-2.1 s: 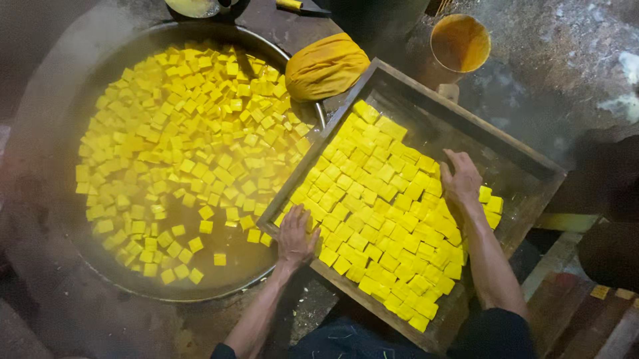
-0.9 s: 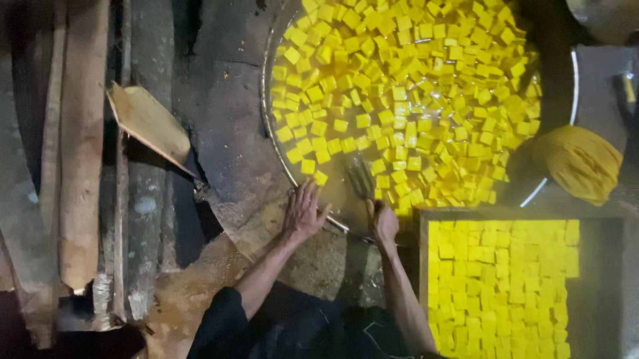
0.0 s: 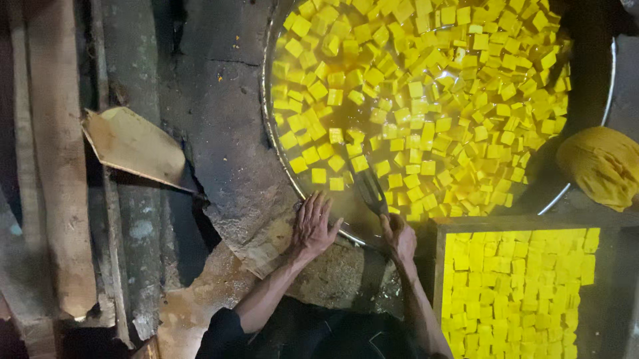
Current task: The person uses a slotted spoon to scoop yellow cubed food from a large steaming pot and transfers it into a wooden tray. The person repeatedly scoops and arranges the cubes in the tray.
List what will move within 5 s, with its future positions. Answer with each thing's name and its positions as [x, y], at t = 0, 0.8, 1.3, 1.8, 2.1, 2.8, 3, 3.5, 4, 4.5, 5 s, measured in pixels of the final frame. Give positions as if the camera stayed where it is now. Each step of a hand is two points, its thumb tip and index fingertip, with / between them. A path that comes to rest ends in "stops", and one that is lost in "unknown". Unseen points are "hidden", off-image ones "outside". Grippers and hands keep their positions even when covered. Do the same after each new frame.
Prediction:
black slotted spatula: [367, 185] [363, 163] [384, 188] [380, 148] [485, 199] [589, 347] [602, 350] [495, 289] [388, 227] [367, 165] [380, 159]
row of yellow tofu cubes: hidden [365, 161] [385, 185] [392, 123] [496, 171] [597, 325] [583, 318] hidden hidden hidden hidden
left hand: [340, 220]/[328, 197] [339, 219]/[328, 196] [339, 222]/[329, 201] [334, 221]/[326, 200] [351, 223]/[343, 202] [465, 313]/[478, 295] [470, 318]/[480, 299] [455, 300]/[460, 284] [343, 221]/[328, 201] [349, 221]/[333, 199] [348, 219]/[335, 197]
right hand: [382, 217]/[390, 216] [379, 204]/[380, 204] [393, 223]/[399, 227] [372, 180]/[368, 181] [469, 253]/[464, 245] outside outside outside [411, 260]/[422, 261] [371, 190]/[369, 194] [382, 187]/[387, 188]

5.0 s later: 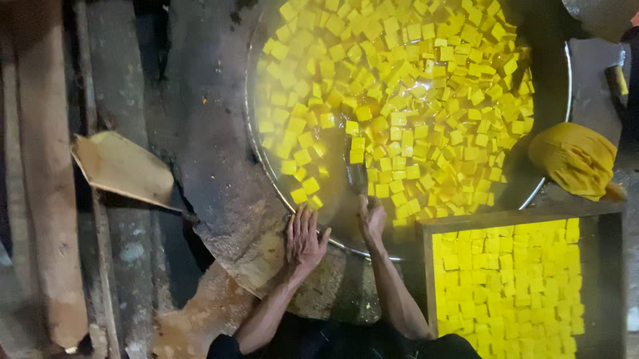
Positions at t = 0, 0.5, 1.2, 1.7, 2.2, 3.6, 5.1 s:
black slotted spatula: [356, 170] [347, 157] [375, 147] [541, 324] outside [539, 352] [347, 187]
row of yellow tofu cubes: [356, 145] [339, 130] [377, 116] [554, 295] outside hidden hidden
left hand: [327, 230]/[312, 209] [323, 229]/[309, 209] [316, 229]/[306, 210] [340, 229]/[334, 211] [477, 286]/[487, 274] [442, 271]/[446, 255] [311, 216]/[299, 198]
right hand: [360, 197]/[366, 198] [358, 187]/[363, 188] [377, 188]/[378, 185] outside outside outside [357, 210]/[359, 212]

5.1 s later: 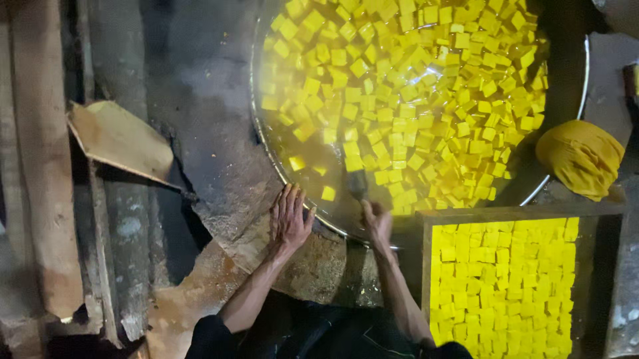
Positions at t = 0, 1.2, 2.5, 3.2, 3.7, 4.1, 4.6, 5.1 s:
black slotted spatula: [355, 177] [618, 322] [382, 202] [355, 159] [359, 136] [495, 167] [620, 345] outside
row of yellow tofu cubes: [352, 152] [634, 287] hidden hidden hidden hidden hidden hidden
row of yellow tofu cubes: hidden hidden hidden [350, 141] [357, 107] [491, 128] [631, 322] [623, 325]
left hand: [314, 208]/[302, 188] [467, 309]/[478, 288] [348, 230]/[332, 206] [348, 224]/[332, 201] [349, 229]/[334, 206] [380, 233]/[371, 211] [492, 313]/[498, 290] [492, 312]/[501, 291]
right hand: [366, 203]/[367, 204] [604, 348]/[618, 350] [395, 229]/[403, 230] [376, 190]/[378, 188] [370, 174]/[374, 169] [489, 222]/[494, 219] outside outside

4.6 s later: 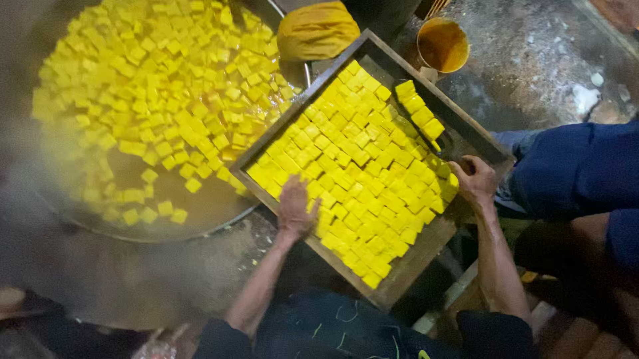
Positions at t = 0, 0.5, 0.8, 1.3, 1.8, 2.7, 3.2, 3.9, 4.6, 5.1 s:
black slotted spatula: [429, 134] [453, 138] [385, 144] [257, 156] [227, 181] [158, 153] [208, 178] [123, 167] [445, 172] [473, 160]
row of yellow tofu cubes: hidden hidden hidden hidden hidden [125, 146] [188, 170] [91, 159] [444, 154] [461, 146]
left hand: [321, 201]/[306, 181] [320, 200]/[303, 180] [303, 203]/[290, 186] [262, 216]/[242, 201] [211, 225]/[186, 218] [206, 218]/[187, 212] [206, 222]/[187, 216] [209, 228]/[188, 223] [219, 192]/[207, 184] [361, 169]/[358, 159]
right hand: [451, 163]/[464, 157] [466, 166]/[470, 154] [460, 174]/[463, 163] [305, 202]/[304, 195] [256, 193]/[267, 190] [180, 166]/[191, 163] [233, 193]/[245, 187] [170, 177]/[174, 176] [467, 206]/[475, 202] [493, 188]/[496, 177]

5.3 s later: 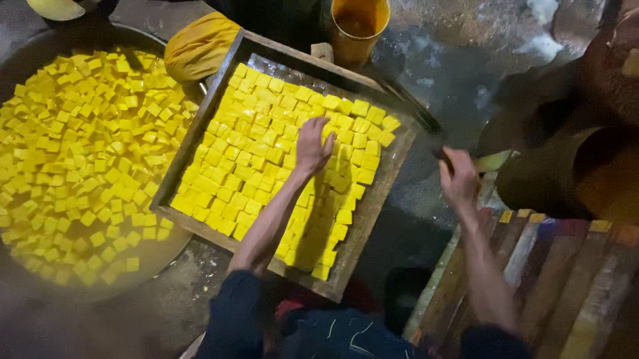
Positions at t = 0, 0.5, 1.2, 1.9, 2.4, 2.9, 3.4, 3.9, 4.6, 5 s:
black slotted spatula: [414, 112] [442, 234] [438, 228] [405, 226] [505, 301] outside outside hidden hidden [447, 239]
wooden tray with woven bottom: hidden hidden hidden outside outside outside [582, 309] [531, 263] [418, 186] [340, 162]
left hand: [331, 136]/[325, 120] [371, 120]/[367, 112] [349, 115]/[353, 98] [325, 249]/[327, 241] [436, 281]/[440, 271] outside/[529, 320] [467, 258]/[467, 235] [414, 192]/[418, 181] [261, 196]/[263, 173] [208, 144]/[217, 133]
right hand: [441, 162]/[444, 149] [440, 274]/[447, 265] [430, 273]/[433, 264] [393, 282]/[390, 275] [463, 345]/[459, 341] outside outside [599, 358]/outside [488, 276]/[493, 285] [413, 258]/[421, 258]

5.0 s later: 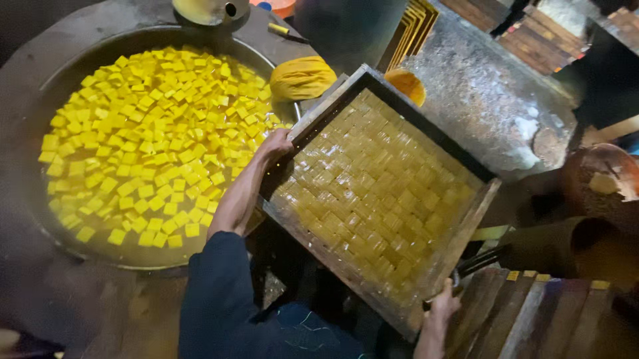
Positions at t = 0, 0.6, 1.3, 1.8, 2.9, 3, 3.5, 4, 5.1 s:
black slotted spatula: [479, 262] [441, 229] [438, 229] [246, 198] [144, 228] [132, 223] [100, 182] [295, 218] [171, 231]
wooden tray with woven bottom: [374, 194] [365, 191] [365, 182] stops
row of yellow tofu cubes: hidden hidden hidden hidden [132, 214] [122, 210] [85, 167] [289, 195] [256, 203]
left hand: [290, 146]/[297, 139] [245, 156]/[237, 144] [249, 180]/[243, 185] [151, 249]/[127, 248] [139, 254]/[113, 249] [142, 254]/[117, 249] [148, 263]/[125, 267] [242, 223]/[229, 219] [142, 270]/[120, 269]
right hand: [450, 275]/[451, 281] [416, 260]/[426, 260] [421, 239]/[436, 241] [273, 228]/[277, 230] [162, 230]/[174, 235] [152, 230]/[166, 232] [151, 202]/[155, 206] [319, 242]/[324, 240] [196, 237]/[210, 238]

